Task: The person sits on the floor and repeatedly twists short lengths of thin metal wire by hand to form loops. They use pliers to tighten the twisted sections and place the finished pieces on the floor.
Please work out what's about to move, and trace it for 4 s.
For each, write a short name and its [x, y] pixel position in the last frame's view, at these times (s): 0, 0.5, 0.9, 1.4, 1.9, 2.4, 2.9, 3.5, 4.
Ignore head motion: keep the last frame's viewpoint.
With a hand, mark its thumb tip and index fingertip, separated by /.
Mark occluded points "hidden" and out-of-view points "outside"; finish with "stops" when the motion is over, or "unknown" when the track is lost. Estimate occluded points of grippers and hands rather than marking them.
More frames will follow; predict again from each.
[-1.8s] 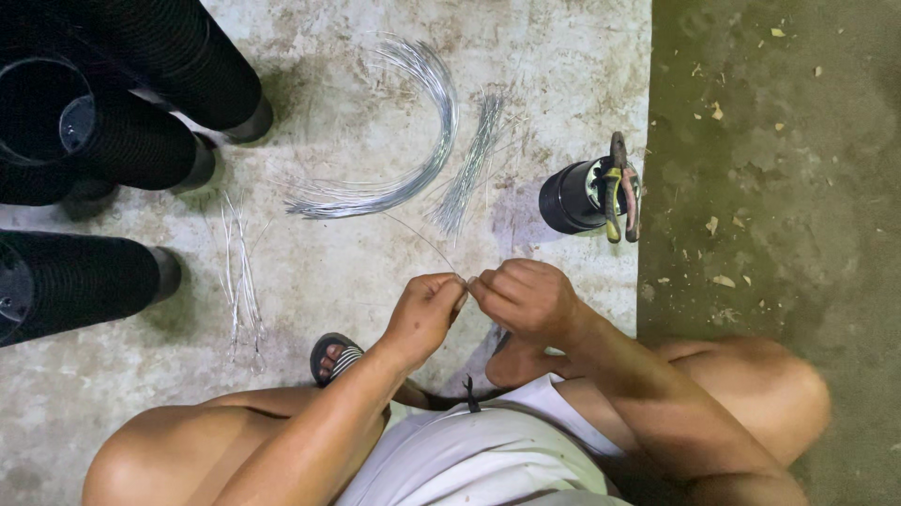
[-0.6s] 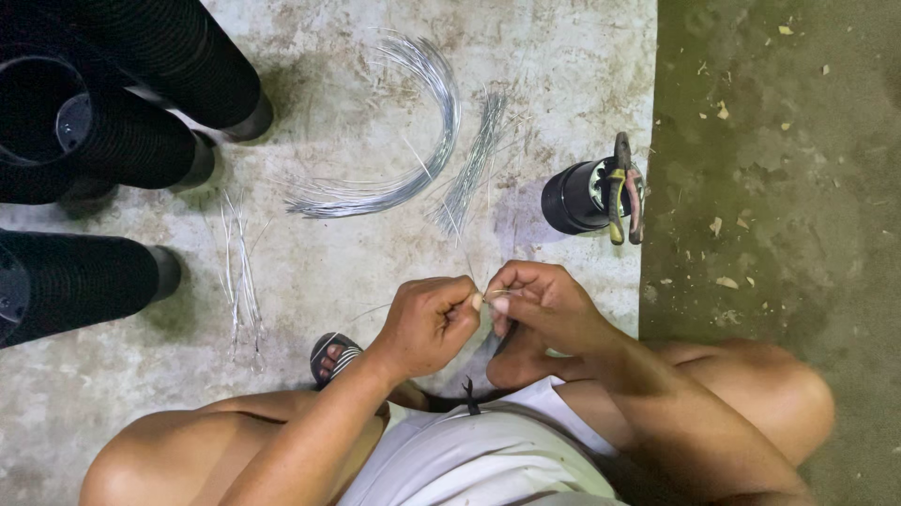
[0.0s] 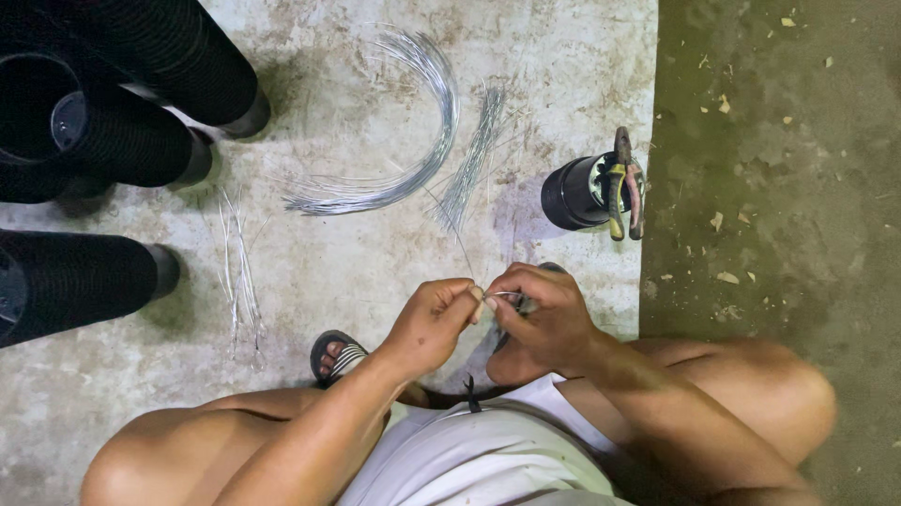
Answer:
long twisted silver wire: [481, 291] [481, 263] [477, 272] [508, 293] [582, 272] [585, 216] [448, 202] [322, 176] [370, 188]
left hand: [475, 297]/[472, 322] [467, 279]/[458, 238] [478, 285]/[474, 257] [499, 304]/[506, 307] [477, 316]/[484, 308] [428, 274]/[391, 216] [403, 240]/[409, 232] [322, 205]/[335, 188] [370, 218]/[382, 205]
right hand: [491, 305]/[491, 299] [508, 271]/[502, 268] [503, 277]/[498, 278] [521, 279]/[540, 296] [722, 211]/[725, 247] [711, 197]/[702, 222] [515, 169]/[503, 173] [446, 166]/[450, 153] [491, 198]/[501, 192]

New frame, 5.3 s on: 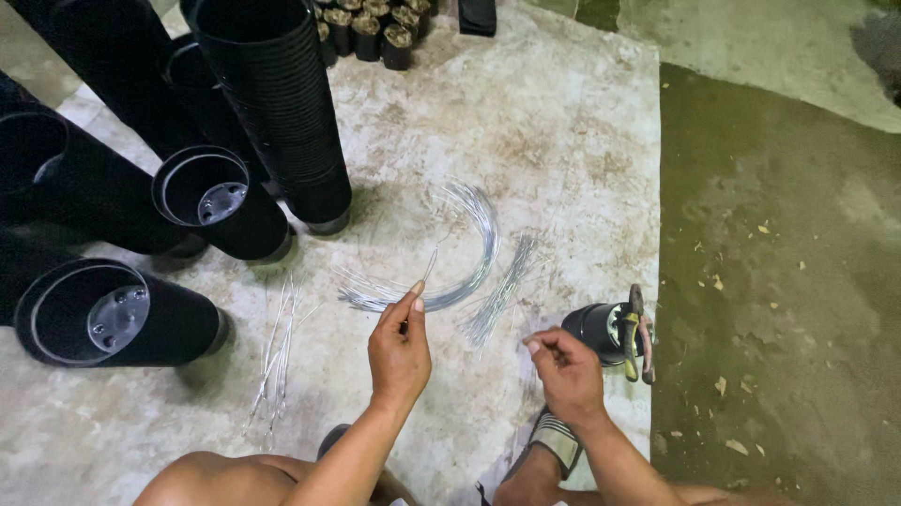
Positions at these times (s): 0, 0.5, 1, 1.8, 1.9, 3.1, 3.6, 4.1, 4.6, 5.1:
long twisted silver wire: [418, 288] [425, 296] [435, 297] [465, 336] [456, 329] [442, 312] [464, 327] [489, 362] [487, 366] [492, 360]
short straight silver wire: [531, 344] [524, 361] [518, 362] [466, 373] [459, 373] [445, 373] [464, 327] [511, 347] [513, 351] [506, 353]
left hand: [420, 303]/[420, 283] [427, 307]/[427, 285] [434, 310]/[441, 301] [461, 339]/[475, 339] [455, 327]/[467, 326] [439, 300]/[456, 300] [461, 322]/[474, 334] [481, 364]/[490, 381] [487, 371]/[487, 382] [498, 362]/[500, 358]
right hand: [533, 347]/[528, 346] [522, 357]/[520, 357] [518, 361]/[515, 361] [470, 371]/[464, 367] [468, 377]/[462, 369] [454, 410]/[451, 411] [507, 345]/[495, 334] [544, 337]/[535, 329] [540, 343]/[536, 345] [516, 354]/[513, 359]

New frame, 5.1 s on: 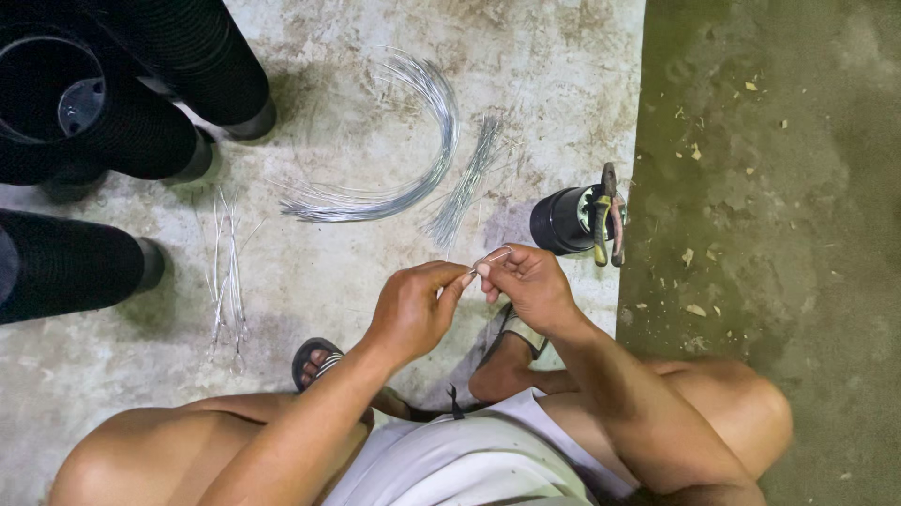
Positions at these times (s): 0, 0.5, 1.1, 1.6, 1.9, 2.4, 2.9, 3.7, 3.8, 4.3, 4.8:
long twisted silver wire: [458, 278] [444, 283] [440, 292] [426, 290] [422, 301] [430, 324] [422, 298] [430, 318] [429, 325] [421, 303] [426, 301]
left hand: [463, 282]/[466, 276] [467, 284]/[469, 272] [461, 292]/[464, 288] [451, 284]/[452, 278] [444, 286]/[443, 278] [452, 331]/[456, 326] [442, 293]/[443, 287] [446, 322]/[449, 316] [446, 333]/[451, 327] [438, 298]/[442, 290] [442, 298]/[447, 288]
right hand: [485, 269]/[482, 274] [485, 273]/[486, 284] [498, 271]/[498, 270] [471, 290]/[471, 278] [474, 347]/[456, 292] [466, 314]/[467, 317] [461, 302]/[457, 304] [472, 314]/[471, 303] [471, 316]/[468, 311] [462, 305]/[454, 311] [476, 325]/[465, 303]

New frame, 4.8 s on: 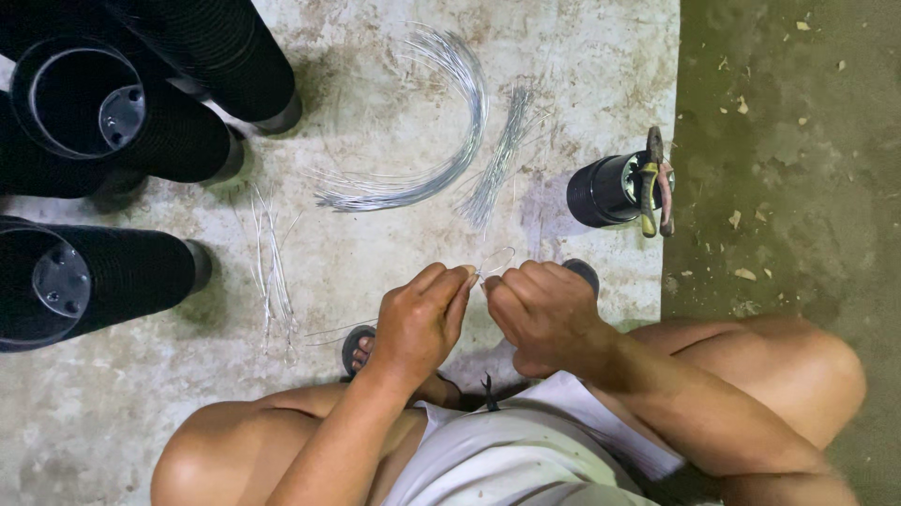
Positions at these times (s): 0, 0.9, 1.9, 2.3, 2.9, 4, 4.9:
long twisted silver wire: [450, 288] [450, 302] [454, 309] [458, 315] [452, 305] [458, 302] [470, 315]
left hand: [468, 284]/[472, 273] [467, 305]/[471, 296] [469, 314]/[470, 309] [474, 323]/[479, 314] [473, 306]/[473, 308] [474, 313]/[476, 303] [487, 333]/[501, 317]
right hand: [506, 309]/[492, 288] [511, 310]/[495, 283] [499, 315]/[493, 302] [498, 326]/[501, 325] [496, 319]/[494, 297] [514, 285]/[502, 287] [518, 327]/[521, 327]

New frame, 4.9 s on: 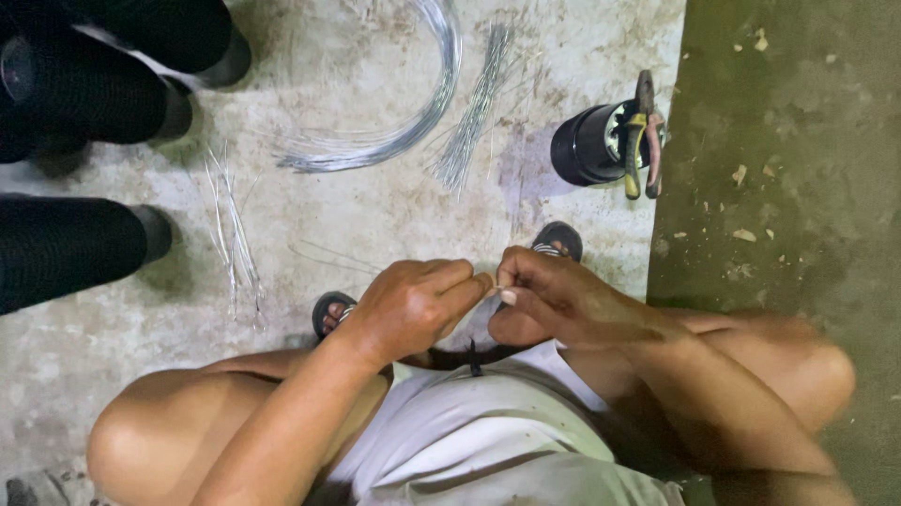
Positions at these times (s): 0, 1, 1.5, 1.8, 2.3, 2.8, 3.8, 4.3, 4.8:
long twisted silver wire: [450, 285] [436, 257] [459, 167] [431, 116] [463, 55] [457, 53] [465, 85] [474, 68] [491, 76]
pliers with yellow and pink handles: [643, 131] [643, 131] [643, 131] [644, 118] [650, 133] [483, 227] [457, 248] [454, 256] [450, 262]
left hand: [469, 304]/[483, 287] [461, 264]/[454, 252] [489, 259]/[488, 225] [461, 227]/[455, 207] [418, 216]/[418, 190] [396, 215]/[396, 186] [392, 221]/[390, 217] [402, 219]/[410, 225] [407, 211]/[423, 234]
right hand: [501, 298]/[504, 298] [498, 273]/[498, 265] [482, 238]/[475, 243] [596, 156]/[646, 114] [635, 168]/[675, 145] [500, 255]/[488, 245] [486, 270]/[483, 257] [478, 286]/[464, 279] [477, 287]/[464, 273]

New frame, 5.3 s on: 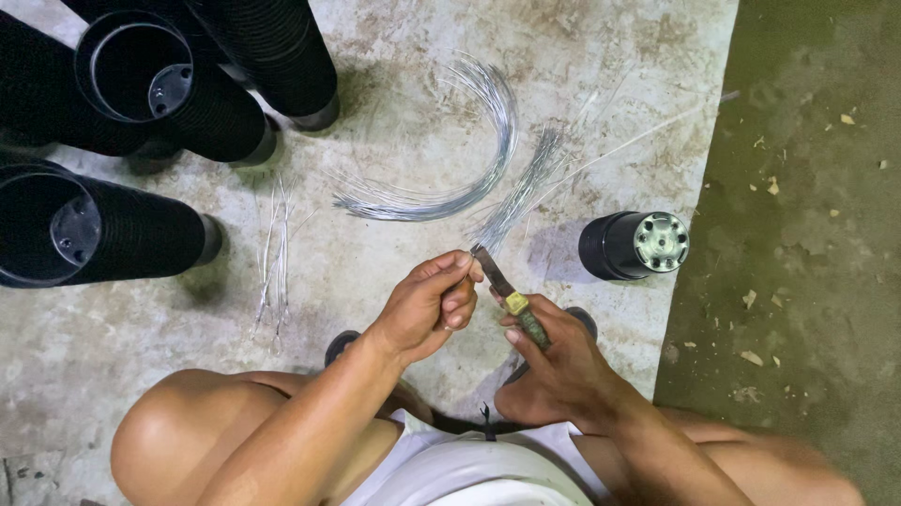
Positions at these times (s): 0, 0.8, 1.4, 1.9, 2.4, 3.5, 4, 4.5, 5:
long twisted silver wire: [584, 169] [566, 181] [561, 184] [559, 154] [557, 160] [573, 173] [568, 234] [561, 249] [555, 266]
pliers with yellow and pink handles: [514, 301] [510, 295] [510, 297] [511, 296] [517, 293] [668, 230] stops
left hand: [463, 261]/[473, 280] [445, 275]/[455, 239] [456, 268]/[460, 252] [466, 260]/[468, 272] [467, 255]/[482, 272] [480, 278]/[493, 272] [497, 303]/[502, 305] [493, 303]/[494, 307] [521, 334]/[511, 283]
right hand: [510, 331]/[504, 320] [506, 336]/[495, 330] [511, 336]/[502, 324] [514, 331]/[510, 322] [518, 326]/[508, 310] [571, 245]/[564, 226] [514, 282]/[506, 276] [518, 269]/[509, 267] [479, 280]/[466, 280]

